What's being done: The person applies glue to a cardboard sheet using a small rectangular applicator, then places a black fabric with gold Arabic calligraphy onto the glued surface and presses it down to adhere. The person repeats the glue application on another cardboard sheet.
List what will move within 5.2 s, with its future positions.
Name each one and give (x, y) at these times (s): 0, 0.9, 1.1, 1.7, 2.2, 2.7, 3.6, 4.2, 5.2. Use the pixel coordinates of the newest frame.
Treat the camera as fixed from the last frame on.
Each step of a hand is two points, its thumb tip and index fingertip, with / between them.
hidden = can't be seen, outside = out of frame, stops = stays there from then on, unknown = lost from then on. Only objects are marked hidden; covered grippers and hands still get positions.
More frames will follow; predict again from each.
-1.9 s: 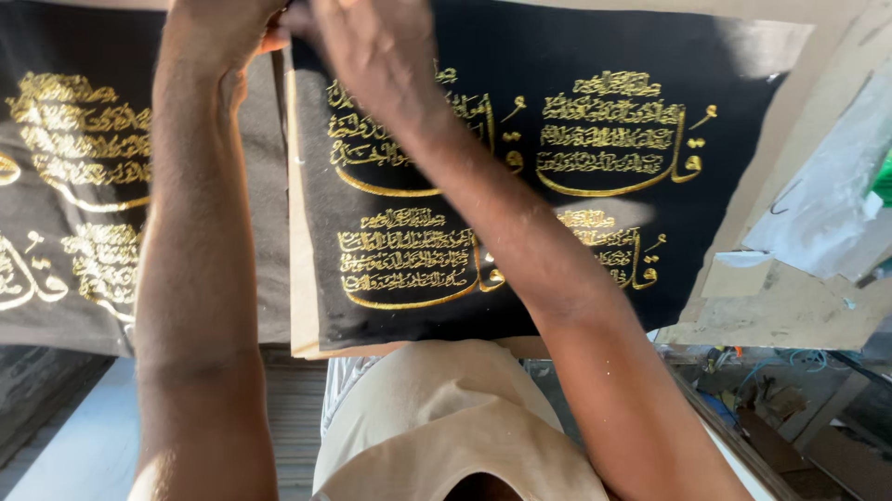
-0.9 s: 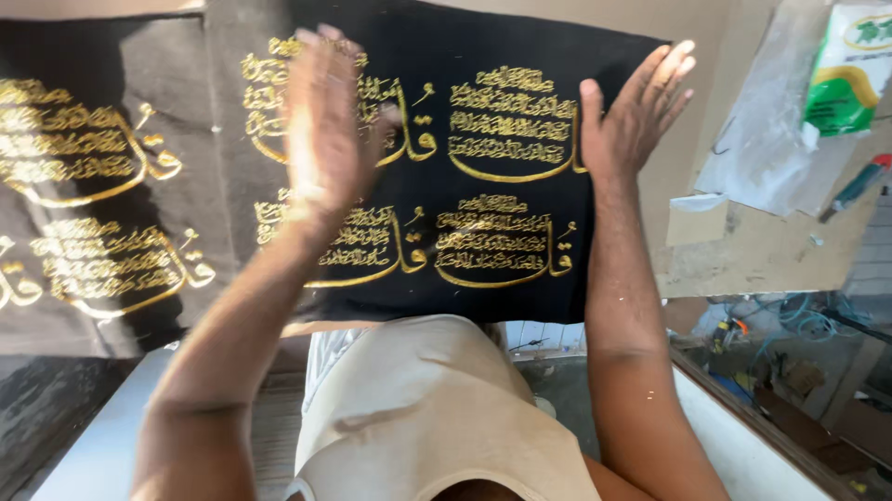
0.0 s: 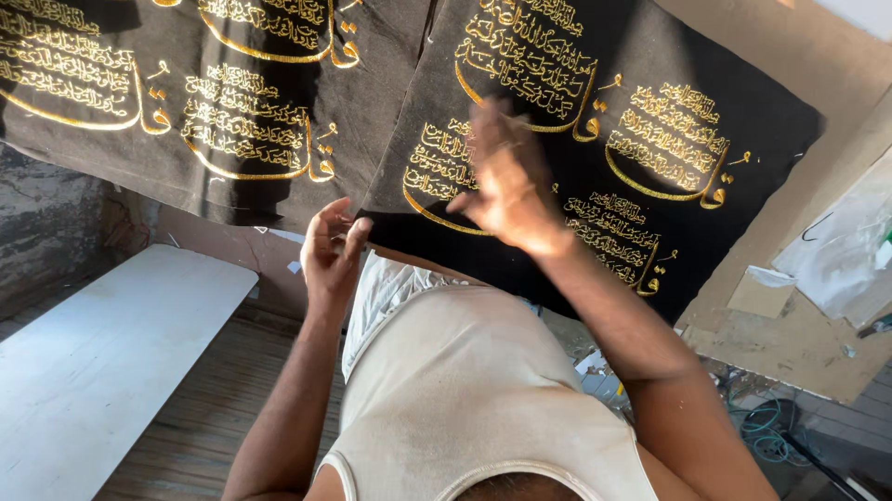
black fabric with gold calligraphy: (578, 153) (576, 162) (582, 167) (616, 188) (598, 196) (598, 188) (565, 218) (566, 217) (602, 273)
left hand: (359, 230)/(344, 212) (361, 220)/(354, 215) (376, 221)/(352, 199) (620, 302)/(613, 237) (608, 275)/(580, 210) (413, 201)/(351, 176) (428, 276)/(395, 231) (561, 341)/(555, 279) (510, 343)/(482, 328)
right hand: (459, 201)/(492, 125) (673, 148)/(757, 117) (761, 155)/(828, 151) (692, 256)/(770, 235) (635, 324)/(693, 282) (616, 310)/(672, 268) (544, 374)/(579, 324) (585, 347)/(578, 344) (695, 398)/(690, 400)

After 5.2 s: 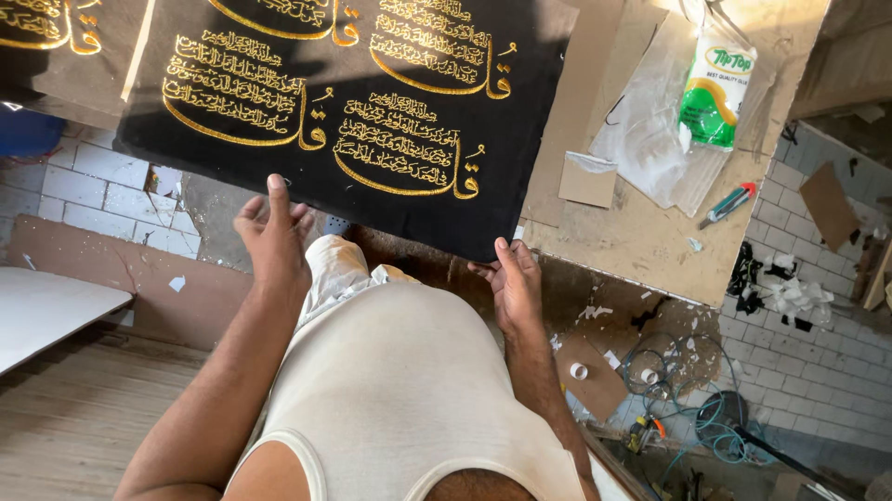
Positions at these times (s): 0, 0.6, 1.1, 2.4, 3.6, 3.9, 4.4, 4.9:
black fabric with gold calligraphy: (351, 86) (342, 69) (335, 75) outside outside outside hidden hidden
large brown cardboard sheet: hidden hidden hidden outside outside outside (343, 7) (345, 2)
left hand: (276, 184)/(266, 195) (292, 173)/(289, 191) (297, 178)/(297, 184) (322, 123)/(325, 114) outside outside (189, 102)/outside (187, 79)/outside
right hand: (500, 243)/(500, 252) (493, 232)/(486, 237) (486, 236)/(488, 227) (491, 323)/(499, 319) (520, 246)/(560, 271) (437, 259)/(497, 272) (453, 196)/(503, 167) (453, 177)/(500, 146)

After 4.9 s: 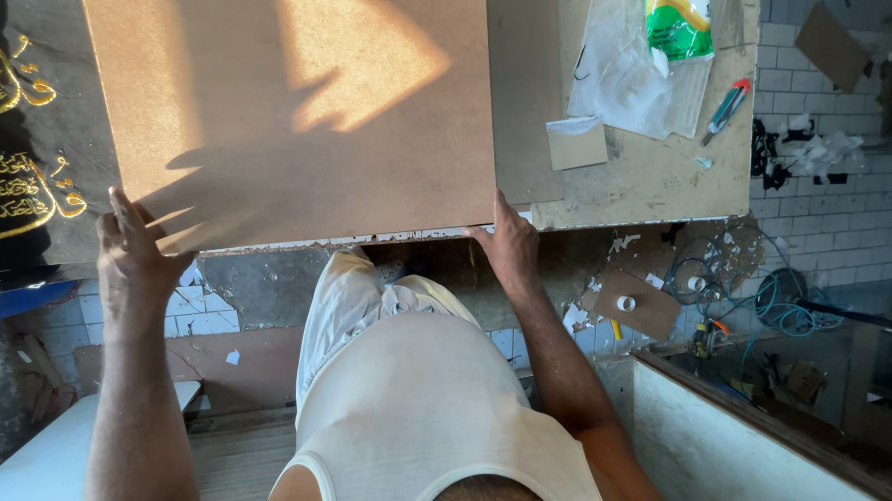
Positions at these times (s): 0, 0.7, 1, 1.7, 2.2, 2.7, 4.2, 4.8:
large brown cardboard sheet: (304, 104) (284, 117) (295, 129) (295, 129) (295, 129) (295, 129) (373, 138) (362, 151)
small rectangular glue applicator: (577, 142) (577, 142) (568, 140) (694, 49) (646, 92) (550, 192) (148, 245) (245, 233)
left hand: (199, 242)/(107, 195) (183, 255)/(86, 208) (207, 276)/(114, 265) (428, 293)/(394, 276) (376, 322)/(355, 324) unknown
right hand: (464, 232)/(497, 188) (518, 192)/(550, 178) (558, 156)/(610, 155) (711, 68)/(713, 54) (659, 104)/(659, 98) (559, 198)/(555, 183) (178, 267)/(174, 253) (268, 258)/(271, 246)

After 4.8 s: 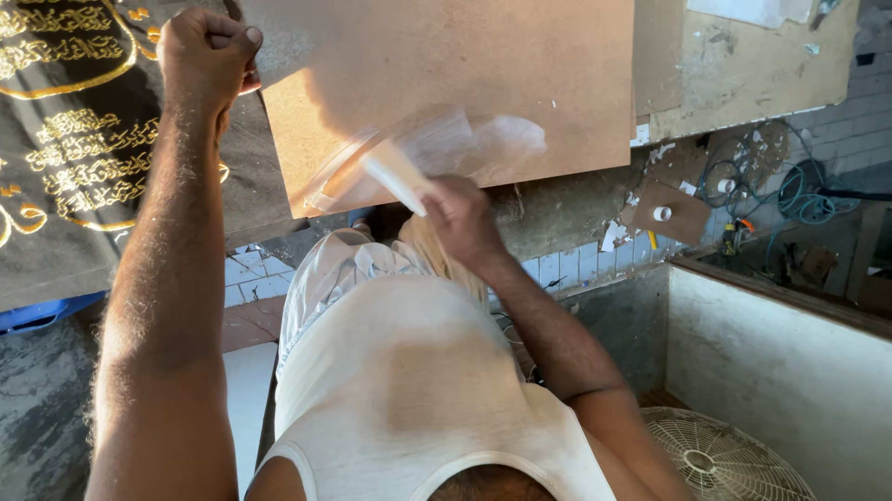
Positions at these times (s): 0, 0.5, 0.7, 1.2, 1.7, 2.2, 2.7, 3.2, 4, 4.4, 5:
large brown cardboard sheet: (439, 77) (430, 83) (427, 78) (413, 59) (424, 31) (448, 55) (457, 67) (461, 58) (510, 99) (418, 37) (418, 39)
small rectangular glue applicator: (397, 174) (409, 152) (367, 203) (639, 171) (680, 174) (586, 127) (617, 124) (453, 171) (681, 193) (630, 87) (616, 80)
left hand: (256, 31)/(244, 37) (253, 36)/(241, 39) (246, 30)/(235, 35) outside/(252, 17) (470, 190)/(470, 199) (374, 149)/(355, 82) (372, 156)/(345, 85) (374, 151)/(348, 85) (414, 239)/(372, 147) (339, 209)/(307, 167) (335, 211)/(282, 164)
right hand: (432, 197)/(430, 184) (435, 190)/(429, 172) (393, 216)/(389, 203) (654, 191)/(652, 170) (693, 192)/(689, 174) (594, 162)/(598, 140) (602, 164)/(602, 157) (465, 200)/(466, 190) (685, 206)/(680, 193) (648, 102)/(638, 85) (624, 124)/(627, 106)

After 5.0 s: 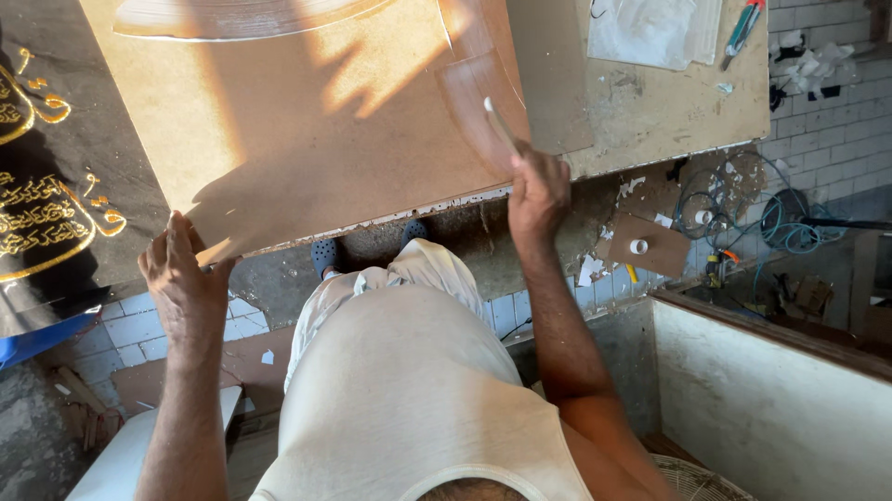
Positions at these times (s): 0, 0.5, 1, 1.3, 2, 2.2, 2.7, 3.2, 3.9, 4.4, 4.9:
large brown cardboard sheet: (321, 97) (330, 114) (332, 114) (319, 110) (319, 110) (319, 110) (319, 110) (319, 110) (319, 110) (331, 124) (326, 112)
small rectangular glue applicator: (503, 128) (512, 138) (495, 106) (374, 157) (383, 188) (389, 188) (452, 165) (464, 166) (341, 179) (372, 167) (198, 242)
left hand: (238, 258)/(172, 216) (244, 263)/(166, 211) (179, 178)/(145, 157) (173, 173)/(143, 148) (347, 208)/(318, 205) (328, 202)/(310, 200) (177, 352)/(159, 371) (131, 259)/(189, 220) (166, 205)/(158, 207) (189, 157)/(167, 156) (185, 154)/(162, 153)
right hand: (516, 169)/(518, 152) (493, 178)/(490, 172) (468, 130)/(468, 125) (385, 179)/(384, 174) (402, 213)/(397, 206) (408, 212)/(402, 214) (465, 190)/(460, 185) (471, 192)/(469, 184) (365, 214)/(349, 191) (359, 206)/(360, 199) (242, 250)/(239, 245)

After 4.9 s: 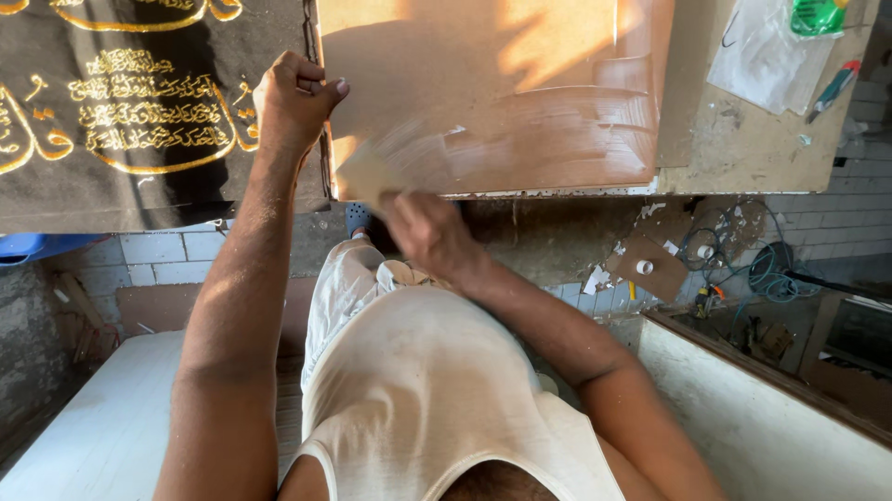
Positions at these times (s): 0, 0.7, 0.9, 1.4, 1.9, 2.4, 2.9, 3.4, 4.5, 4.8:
large brown cardboard sheet: (488, 77) (482, 49) (484, 53) (427, 51) (531, 75) (531, 75) (531, 75) (531, 75) (467, 78) (454, 79)
small rectangular glue applicator: (368, 178) (408, 157) outside (663, 51) (851, 115) outside (845, 3) (813, 21) (708, 178) (643, 209)
left hand: (344, 85)/(322, 78) (342, 87)/(320, 81) (336, 88)/(313, 79) (318, 104)/(288, 96) outside outside outside outside unknown
right hand: (406, 195)/(405, 190) (464, 161)/(461, 151) (619, 19)/(623, 9) (674, 84)/(676, 71) (842, 127)/(841, 121) outside (823, 8)/(822, 5) (816, 27)/(818, 29) (720, 187)/(707, 175) (655, 222)/(644, 209)

